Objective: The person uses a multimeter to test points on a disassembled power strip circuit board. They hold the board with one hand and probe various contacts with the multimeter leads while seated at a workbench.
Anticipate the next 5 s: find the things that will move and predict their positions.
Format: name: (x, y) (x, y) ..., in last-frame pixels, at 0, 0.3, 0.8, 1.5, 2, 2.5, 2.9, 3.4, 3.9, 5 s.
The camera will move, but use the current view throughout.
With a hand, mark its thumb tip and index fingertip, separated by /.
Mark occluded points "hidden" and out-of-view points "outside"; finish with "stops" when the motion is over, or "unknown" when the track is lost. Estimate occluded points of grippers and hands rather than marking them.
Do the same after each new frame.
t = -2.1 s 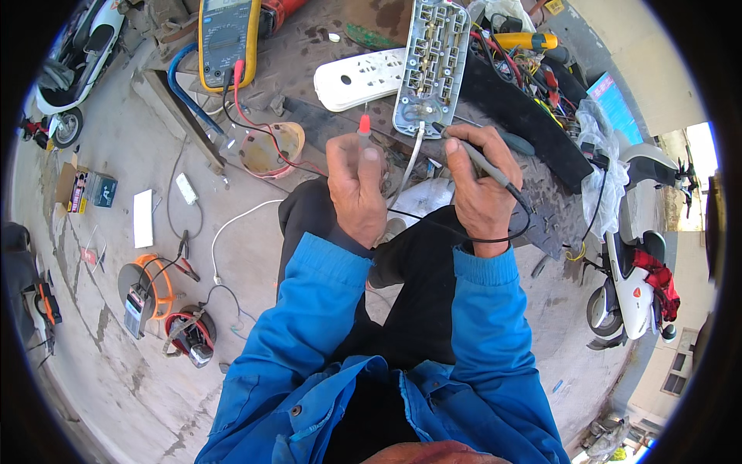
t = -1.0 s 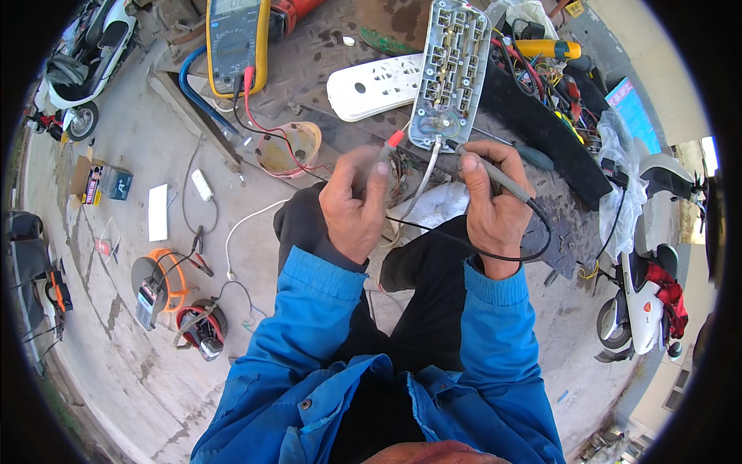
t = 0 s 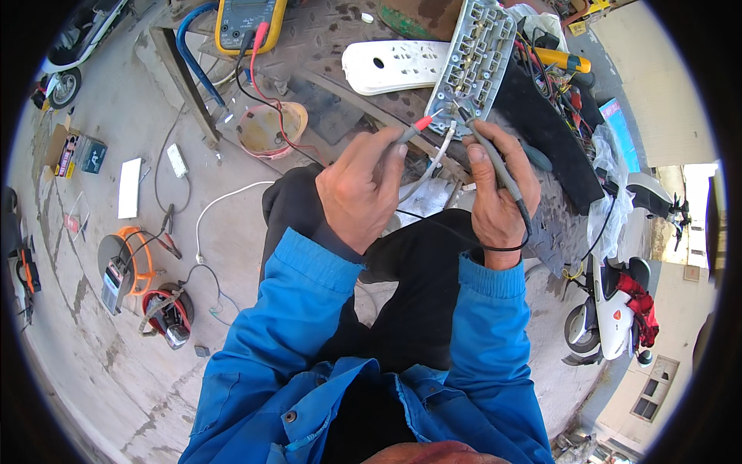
red-tipped multimeter probe: (410, 132) (408, 129) (407, 129) (408, 127) (421, 116) (430, 107) stops
black-tipped multimeter probe: (494, 159) (492, 152) (494, 150) (489, 152) (489, 152) (489, 156) (492, 155) (488, 157) (492, 157) (486, 144)
left hand: (399, 150)/(397, 133) (397, 149)/(393, 133) (396, 149)/(391, 133) (394, 146)/(393, 128) (412, 139)/(408, 122) (415, 134)/(410, 124) (415, 135)/(412, 123) (416, 128)/(412, 109) (415, 128)/(411, 112) (411, 133)/(410, 114)
right hand: (470, 148)/(477, 128) (470, 145)/(474, 122) (473, 143)/(476, 121) (471, 143)/(474, 119) (470, 143)/(472, 119) (470, 144)/(472, 120) (473, 147)/(477, 122) (472, 144)/(475, 118) (470, 146)/(477, 121) (463, 126)/(470, 104)

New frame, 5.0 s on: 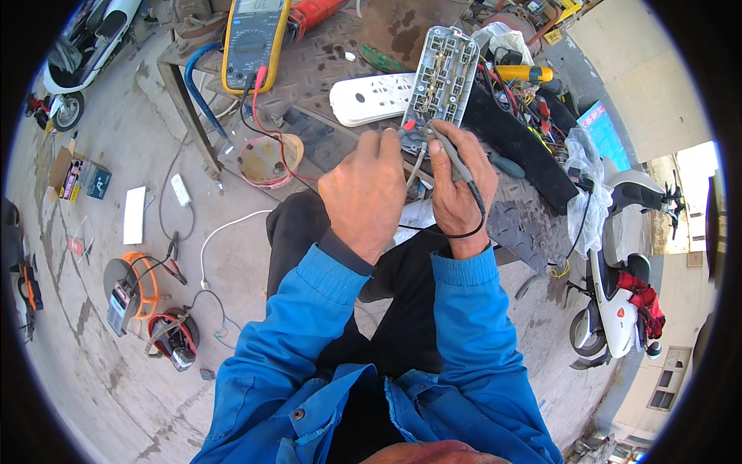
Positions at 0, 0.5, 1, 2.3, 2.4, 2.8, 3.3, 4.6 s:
red-tipped multimeter probe: (405, 130) (405, 130) (405, 129) (395, 152) (396, 151) (384, 143) stops
black-tipped multimeter probe: (454, 159) (456, 152) (458, 151) (490, 174) (488, 176) (494, 179) (474, 186) (458, 177)
left hand: (389, 156)/(388, 140) (390, 156)/(388, 142) (391, 154)/(388, 144) (383, 167)/(381, 158) (381, 166)/(382, 155) (382, 156)/(376, 145) (396, 149)/(389, 136) (404, 149)/(396, 130)
right hand: (434, 145)/(438, 126) (437, 141)/(440, 120) (438, 140)/(442, 119) (474, 160)/(470, 149) (470, 162)/(466, 152) (479, 163)/(475, 155) (458, 163)/(471, 141) (447, 166)/(457, 143)

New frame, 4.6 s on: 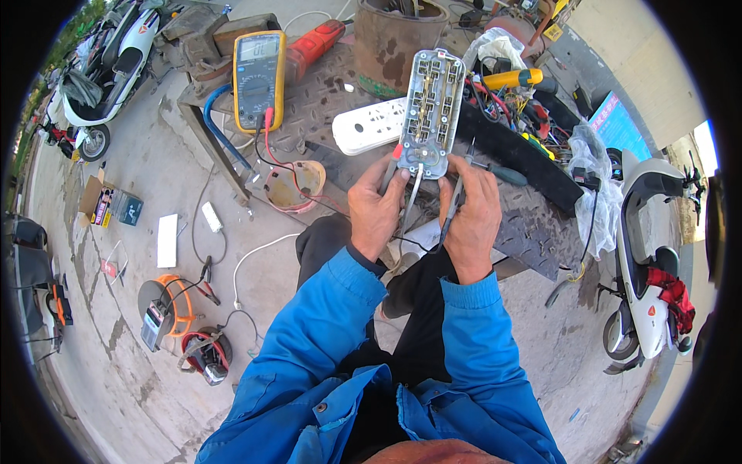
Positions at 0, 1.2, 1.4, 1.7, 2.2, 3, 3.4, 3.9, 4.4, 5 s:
red-tipped multimeter probe: (391, 169) (392, 171) (393, 168) (420, 219) (345, 260) (286, 258) (277, 258) (285, 250) (284, 299) (325, 321)
black-tipped multimeter probe: (458, 191) (463, 194) (482, 198) (441, 279) (352, 282) (282, 268) (272, 266) (299, 266) (315, 313) (358, 339)
white power cord with plug: (238, 304) (238, 304) (238, 304) (238, 304) (238, 304) (243, 308) (254, 307) (246, 282) (240, 295) (285, 318)
left hand: (406, 170)/(399, 153) (406, 172)/(400, 154) (402, 177)/(389, 163) (398, 240)/(381, 226) (286, 269)/(280, 261) (253, 314)/(244, 304) (263, 316)/(257, 305) (261, 284)/(253, 278) (251, 296)/(245, 283) (293, 313)/(293, 308)
right hand: (447, 182)/(452, 159) (452, 180)/(460, 158) (465, 178)/(474, 155) (419, 250)/(441, 206) (331, 262)/(336, 245) (285, 257)/(288, 246) (275, 265)/(281, 252) (290, 260)/(285, 246) (299, 309)/(292, 296) (339, 332)/(336, 320)

